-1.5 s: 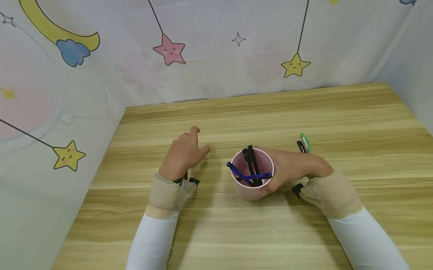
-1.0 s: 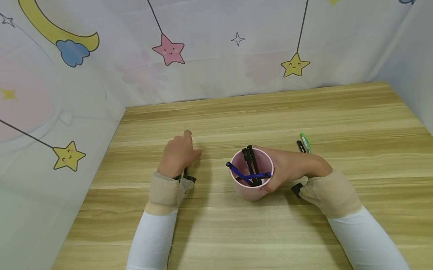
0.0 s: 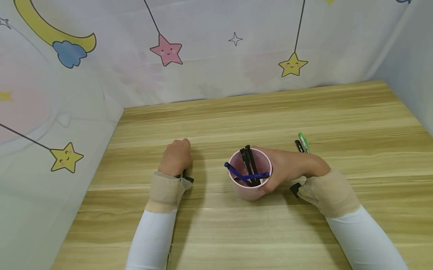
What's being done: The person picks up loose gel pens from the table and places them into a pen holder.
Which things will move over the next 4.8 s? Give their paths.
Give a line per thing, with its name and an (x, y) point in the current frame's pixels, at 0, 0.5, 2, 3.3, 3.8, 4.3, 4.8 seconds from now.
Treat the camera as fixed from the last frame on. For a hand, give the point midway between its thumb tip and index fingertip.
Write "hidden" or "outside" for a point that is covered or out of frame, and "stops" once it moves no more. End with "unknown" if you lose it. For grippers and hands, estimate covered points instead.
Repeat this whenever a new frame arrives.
black gel pen: hidden hidden (190, 158) (194, 154) (197, 152) (198, 152) (200, 151)
left hand: (183, 154) (185, 152) (191, 143) (194, 136) (195, 133) stops

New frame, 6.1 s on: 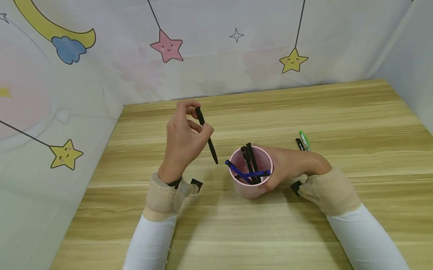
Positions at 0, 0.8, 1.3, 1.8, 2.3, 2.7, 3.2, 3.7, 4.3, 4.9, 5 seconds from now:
black gel pen: (208, 137) (208, 132) (211, 131) (219, 139) (227, 146) (232, 154) (240, 171) stops
left hand: (199, 117) (195, 113) (198, 112) (205, 118) (213, 128) (222, 137) (225, 139) (233, 141) (237, 146) (248, 160) (248, 164)

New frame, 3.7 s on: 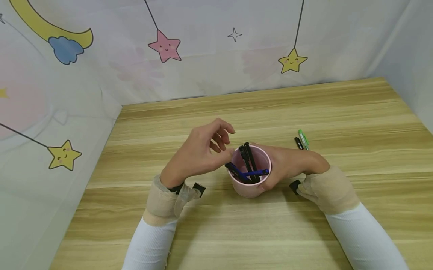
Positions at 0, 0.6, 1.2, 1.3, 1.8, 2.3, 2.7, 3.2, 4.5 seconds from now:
left hand: (229, 143) (235, 148) (246, 162) (246, 166) (243, 172) (242, 173) (242, 172) (240, 173) (244, 172)
right hand: (244, 173) (243, 173) (242, 176) (242, 176) (242, 178) (245, 177) (246, 177) (252, 174) (267, 152)

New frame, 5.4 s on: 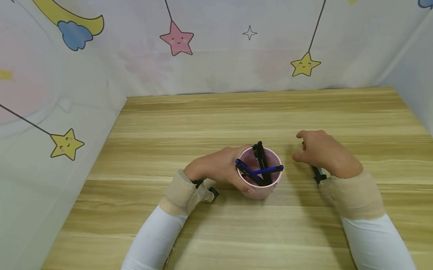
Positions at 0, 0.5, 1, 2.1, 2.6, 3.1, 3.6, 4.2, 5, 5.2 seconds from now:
black gel pen: (315, 170) (315, 170) (313, 160) (308, 161) (308, 162) (306, 159) (304, 153) (302, 149) (298, 140) (298, 138)
right hand: (290, 146) (296, 150) (300, 155) (295, 147) (292, 144) (289, 139) (289, 132) (290, 127) (292, 117) (293, 115)

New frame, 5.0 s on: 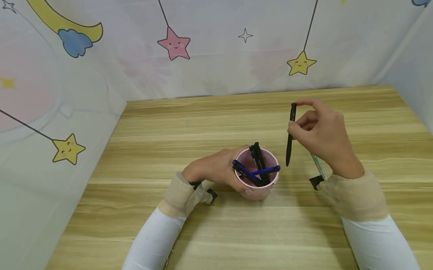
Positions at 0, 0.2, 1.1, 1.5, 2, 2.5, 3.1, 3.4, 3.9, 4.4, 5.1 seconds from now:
black gel pen: (291, 135) (291, 132) (288, 127) (279, 134) hidden hidden hidden hidden hidden hidden hidden
right hand: (288, 115) (288, 113) (291, 108) (279, 117) (270, 126) (270, 129) (270, 130) (271, 131) (274, 134) (276, 136) (279, 137)

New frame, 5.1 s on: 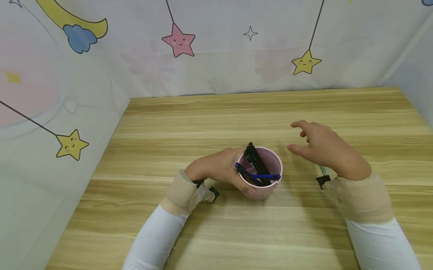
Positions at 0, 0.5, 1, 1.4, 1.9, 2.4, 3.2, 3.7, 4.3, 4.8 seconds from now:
green-capped gel pen: (323, 170) (323, 170) (323, 170) (323, 170) (318, 151) (318, 152) (314, 151) (312, 148) (309, 145) (306, 144)
right hand: (284, 136) (287, 137) (298, 143) (302, 141) (306, 147) (307, 148) (304, 145) (302, 139) (297, 136) (294, 136)

